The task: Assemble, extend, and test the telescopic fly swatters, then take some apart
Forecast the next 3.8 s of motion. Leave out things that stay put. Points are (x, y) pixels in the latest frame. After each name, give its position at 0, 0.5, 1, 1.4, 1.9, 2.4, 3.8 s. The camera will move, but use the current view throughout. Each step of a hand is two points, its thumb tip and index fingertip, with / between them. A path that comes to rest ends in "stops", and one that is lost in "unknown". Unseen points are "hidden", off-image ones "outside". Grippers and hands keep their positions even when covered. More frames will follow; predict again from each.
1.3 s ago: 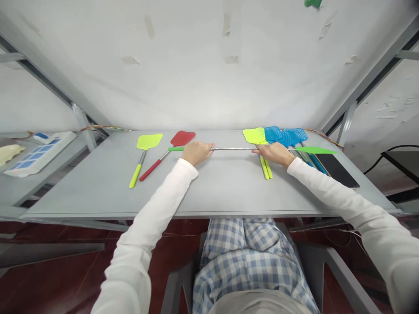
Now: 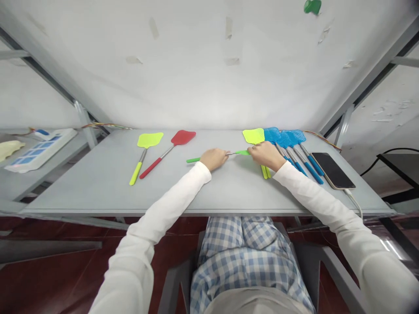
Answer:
green fly swatter: (230, 154) (237, 141) (246, 148) (246, 151) (246, 152) (254, 150) (255, 152)
red fly swatter: (170, 150) (170, 150) (170, 150) (170, 150) (170, 150) (170, 150) (246, 147)
neon yellow fly swatter: (259, 152) (259, 152) (260, 151) (258, 153) (262, 156) (268, 151) (267, 151)
neon yellow fly swatter: (262, 152) (262, 152) (265, 151) (261, 153) (265, 154) (271, 151) hidden
left hand: (228, 156)/(223, 158) (238, 148)/(235, 153) (247, 147)/(246, 153) (248, 148)/(243, 154) (248, 149)/(243, 155) (257, 147)/(253, 153) (244, 149)/(242, 147)
right hand: (256, 153)/(253, 155) (265, 127)/(266, 113) (258, 150)/(261, 143) (255, 153)/(256, 145) (259, 154)/(261, 154) (265, 146)/(271, 147) (250, 150)/(243, 145)

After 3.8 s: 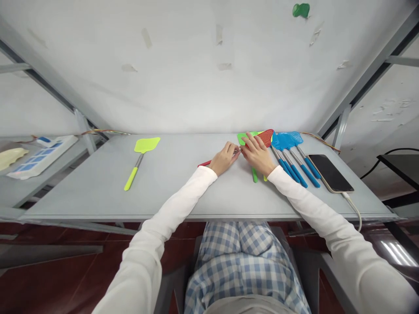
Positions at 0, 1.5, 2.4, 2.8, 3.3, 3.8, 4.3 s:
red fly swatter: (239, 151) (258, 151) (246, 143) (244, 140) (233, 142) (239, 145) (239, 153)
left hand: (239, 152)/(237, 150) (239, 155)/(233, 157) (195, 143)/(192, 150) (190, 141)/(187, 150) (177, 138)/(177, 147) (196, 140)/(194, 149) (218, 146)/(216, 157)
right hand: (245, 153)/(238, 148) (247, 150)/(254, 156) (274, 137)/(280, 148) (283, 131)/(283, 139) (278, 133)/(277, 140) (271, 133)/(276, 147) (249, 142)/(254, 157)

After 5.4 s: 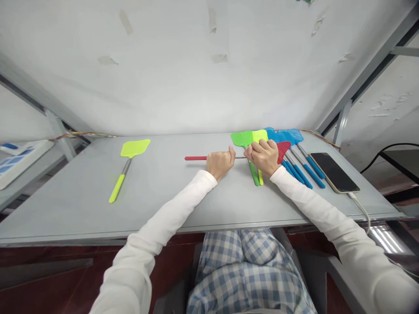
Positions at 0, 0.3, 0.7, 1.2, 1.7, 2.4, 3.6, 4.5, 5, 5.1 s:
red fly swatter: (239, 157) (239, 160) (243, 157) (238, 152) (238, 142) (259, 149) (244, 144) (232, 139) (239, 142) (238, 142)
left hand: (232, 149)/(227, 162) (234, 152)/(229, 164) (242, 159)/(236, 158) (236, 156)/(233, 153) (218, 148)/(215, 148) (237, 160)/(234, 160) (197, 148)/(195, 150) (176, 138)/(175, 145) (173, 141)/(172, 147) (172, 141)/(171, 147)
right hand: (246, 146)/(251, 157) (241, 148)/(247, 160) (246, 146)/(252, 152) (243, 153)/(242, 152) (260, 141)/(256, 140) (244, 148)/(251, 153) (262, 137)/(266, 145) (278, 133)/(276, 133) (284, 134)/(284, 141) (283, 134)/(283, 141)

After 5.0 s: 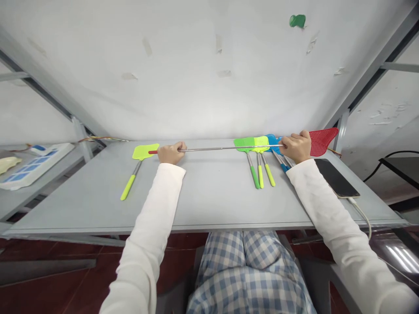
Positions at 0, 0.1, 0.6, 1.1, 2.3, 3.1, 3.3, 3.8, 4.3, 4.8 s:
red fly swatter: (241, 147) (239, 147) (232, 147) (243, 151) (232, 145) (232, 148) (230, 152) (233, 156) (235, 153) (226, 149)
left hand: (179, 146)/(179, 151) (179, 146)/(178, 151) (177, 145)/(175, 151) (219, 154)/(215, 156) (184, 149)/(181, 154) (187, 146)/(183, 150) (194, 150)/(190, 153) (214, 154)/(209, 155) (218, 155)/(213, 157) (191, 155)/(188, 158)
right hand: (283, 141)/(284, 147) (282, 141)/(283, 147) (271, 140)/(271, 146) (253, 147)/(258, 152) (276, 138)/(275, 141) (272, 139)/(275, 148) (264, 142)/(268, 150) (248, 149)/(254, 157) (249, 148)/(253, 153) (256, 146)/(255, 141)

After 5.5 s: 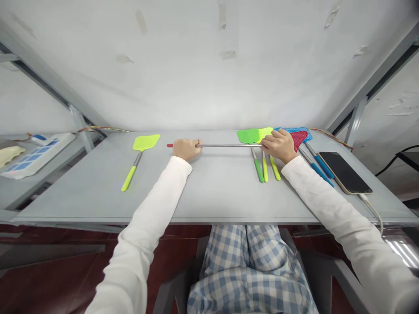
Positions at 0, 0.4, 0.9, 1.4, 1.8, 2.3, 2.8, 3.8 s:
red fly swatter: (238, 146) (242, 146) (238, 151) (225, 143) (232, 143) (232, 146) (232, 148) (240, 150)
left hand: (199, 142)/(196, 147) (209, 143)/(206, 150) (219, 147)/(215, 154) (210, 141)/(207, 147) (214, 143)/(210, 150) (218, 145)/(213, 152) (224, 147)/(219, 154) (242, 154)/(240, 156)
right hand: (260, 140)/(265, 147) (258, 139)/(263, 147) (242, 145)/(246, 153) (246, 138)/(253, 123) (259, 124)/(261, 135) (258, 124)/(262, 136) (254, 128)/(256, 138) (260, 148)/(263, 143)

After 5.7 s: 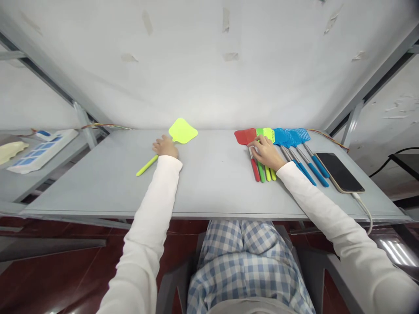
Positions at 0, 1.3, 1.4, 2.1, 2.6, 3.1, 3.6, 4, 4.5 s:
neon yellow fly swatter: (168, 146) (241, 147) (242, 147) (259, 144) (249, 152) (237, 150) (234, 148) (243, 150) (241, 150)
left hand: (190, 143)/(185, 137) (243, 153)/(237, 152) (241, 152)/(234, 151) (240, 150)/(237, 149) (232, 152)/(228, 153) (190, 151)/(187, 152) (186, 155)/(184, 158) (218, 154)/(216, 154) (236, 154)/(230, 155)
right hand: (253, 148)/(248, 145) (250, 150)/(248, 149) (251, 148)/(250, 147) (250, 147)/(251, 146) (255, 154)/(256, 153) (273, 150)/(276, 152) (274, 139)/(281, 145) (257, 142)/(264, 149) (246, 147)/(249, 149)

